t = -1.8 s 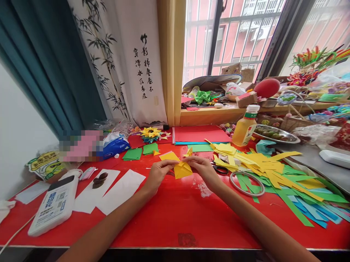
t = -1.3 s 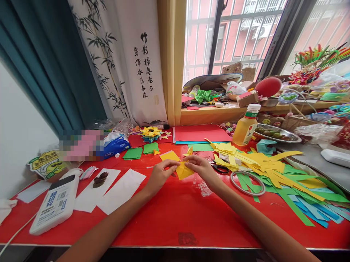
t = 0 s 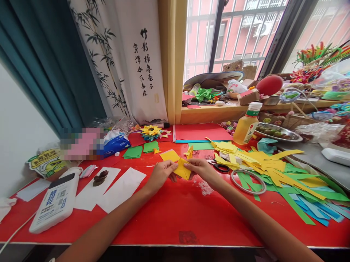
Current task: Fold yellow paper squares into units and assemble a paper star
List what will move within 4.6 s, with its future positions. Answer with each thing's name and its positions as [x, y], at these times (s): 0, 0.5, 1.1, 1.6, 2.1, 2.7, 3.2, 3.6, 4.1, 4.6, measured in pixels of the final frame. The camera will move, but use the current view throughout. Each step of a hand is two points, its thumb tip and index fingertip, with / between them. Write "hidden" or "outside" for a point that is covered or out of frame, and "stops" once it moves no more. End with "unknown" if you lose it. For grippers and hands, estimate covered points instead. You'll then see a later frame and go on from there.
yellow paper folded unit: [183, 169] [183, 171] [185, 168] [186, 165] [186, 166] [182, 166] [180, 164] [179, 170] [176, 174] [180, 173]
left hand: [178, 163]/[179, 170] [179, 165]/[179, 173] [180, 165]/[179, 173] [176, 162]/[178, 169] [178, 164]/[180, 170] [176, 163]/[179, 162] [174, 160]/[176, 157] [175, 163]/[176, 157] [179, 167]/[186, 158] [178, 167]/[181, 161]
right hand: [185, 164]/[183, 168] [183, 168]/[185, 173] [184, 165]/[187, 170] [187, 162]/[186, 167] [186, 163]/[185, 168] [189, 162]/[185, 161] [188, 167]/[182, 165] [183, 170]/[182, 172] [182, 169]/[182, 174] [186, 162]/[187, 168]

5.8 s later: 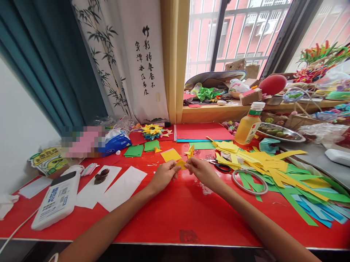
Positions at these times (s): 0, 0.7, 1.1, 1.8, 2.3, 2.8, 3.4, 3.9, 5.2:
left hand: [180, 166]/[178, 173] [177, 162]/[179, 161] [177, 163]/[180, 161] [179, 166]/[183, 166] [181, 166]/[181, 163] [180, 166]/[181, 157] [183, 171]/[187, 162] [183, 169]/[186, 157] [180, 164]/[184, 161]
right hand: [186, 164]/[190, 170] [188, 162]/[185, 160] [189, 162]/[185, 160] [187, 162]/[187, 163] [187, 162]/[187, 163] [187, 161]/[184, 163] [186, 163]/[184, 170] [186, 164]/[183, 168] [187, 163]/[184, 165]

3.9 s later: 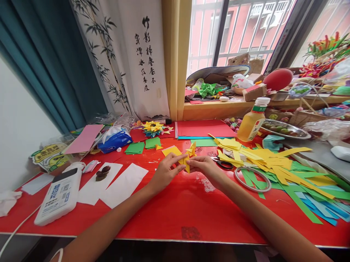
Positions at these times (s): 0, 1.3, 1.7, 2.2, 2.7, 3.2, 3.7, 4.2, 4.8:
yellow paper folded unit: [185, 164] [179, 160] [181, 164] [182, 163] [183, 156] [183, 157] [180, 166] [180, 165] [181, 164]
left hand: [185, 166]/[188, 154] [182, 161]/[185, 158] [180, 160]/[184, 159] [179, 159]/[183, 160] [175, 155]/[179, 156] [176, 156]/[177, 163] [181, 163]/[180, 169] [179, 159]/[179, 166] [179, 159]/[181, 165]
right hand: [188, 161]/[185, 166] [189, 160]/[186, 162] [182, 170]/[184, 175] [185, 165]/[187, 175] [190, 158]/[189, 167] [191, 158]/[188, 166] [182, 169]/[184, 178] [182, 169]/[185, 178] [186, 164]/[184, 168]

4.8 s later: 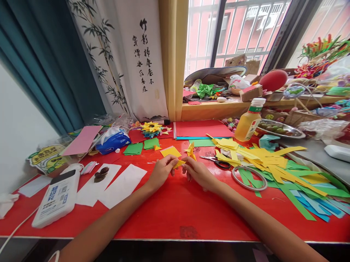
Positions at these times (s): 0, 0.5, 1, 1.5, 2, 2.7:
yellow paper folded unit: [179, 164] [181, 165] [179, 167] [180, 165] [181, 162] [160, 152]
left hand: [177, 159]/[179, 165] [181, 164]/[181, 168] [180, 163]/[182, 166] [184, 166]/[181, 171] [180, 162]/[177, 169] [160, 151]/[163, 150]
right hand: [184, 165]/[183, 168] [186, 165]/[188, 173] [186, 165]/[189, 174] [185, 166]/[189, 173] [185, 161]/[185, 169] [199, 150]/[201, 159]

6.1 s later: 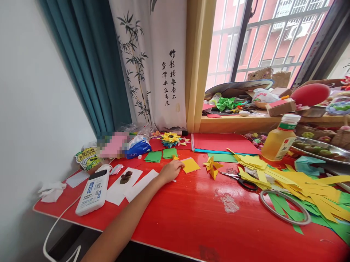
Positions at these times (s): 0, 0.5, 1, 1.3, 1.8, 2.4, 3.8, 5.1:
yellow paper square: [190, 165] [190, 166] [188, 160] [202, 167] [196, 166] stops
left hand: [182, 167]/[187, 167] [190, 173]/[187, 169] [185, 165]/[189, 163] [193, 169]/[195, 169] [190, 166]/[190, 168] [194, 170]/[193, 161] stops

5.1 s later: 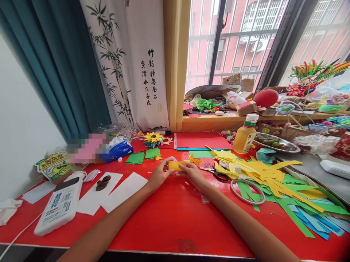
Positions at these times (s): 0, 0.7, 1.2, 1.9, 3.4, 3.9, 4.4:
yellow paper square: [177, 166] [176, 166] [177, 166] [174, 177] [173, 176] [168, 170] [167, 168]
left hand: [174, 170]/[174, 161] [174, 169]/[174, 162] [174, 169]/[174, 166] [176, 171]/[177, 170] [170, 164]/[170, 167] [164, 159]/[164, 162] [163, 159]/[162, 162]
right hand: [179, 165]/[176, 164] [178, 167]/[177, 165] [179, 165]/[179, 166] [174, 173]/[175, 176] [175, 170]/[175, 177] [174, 170]/[174, 177] [173, 174]/[174, 161]

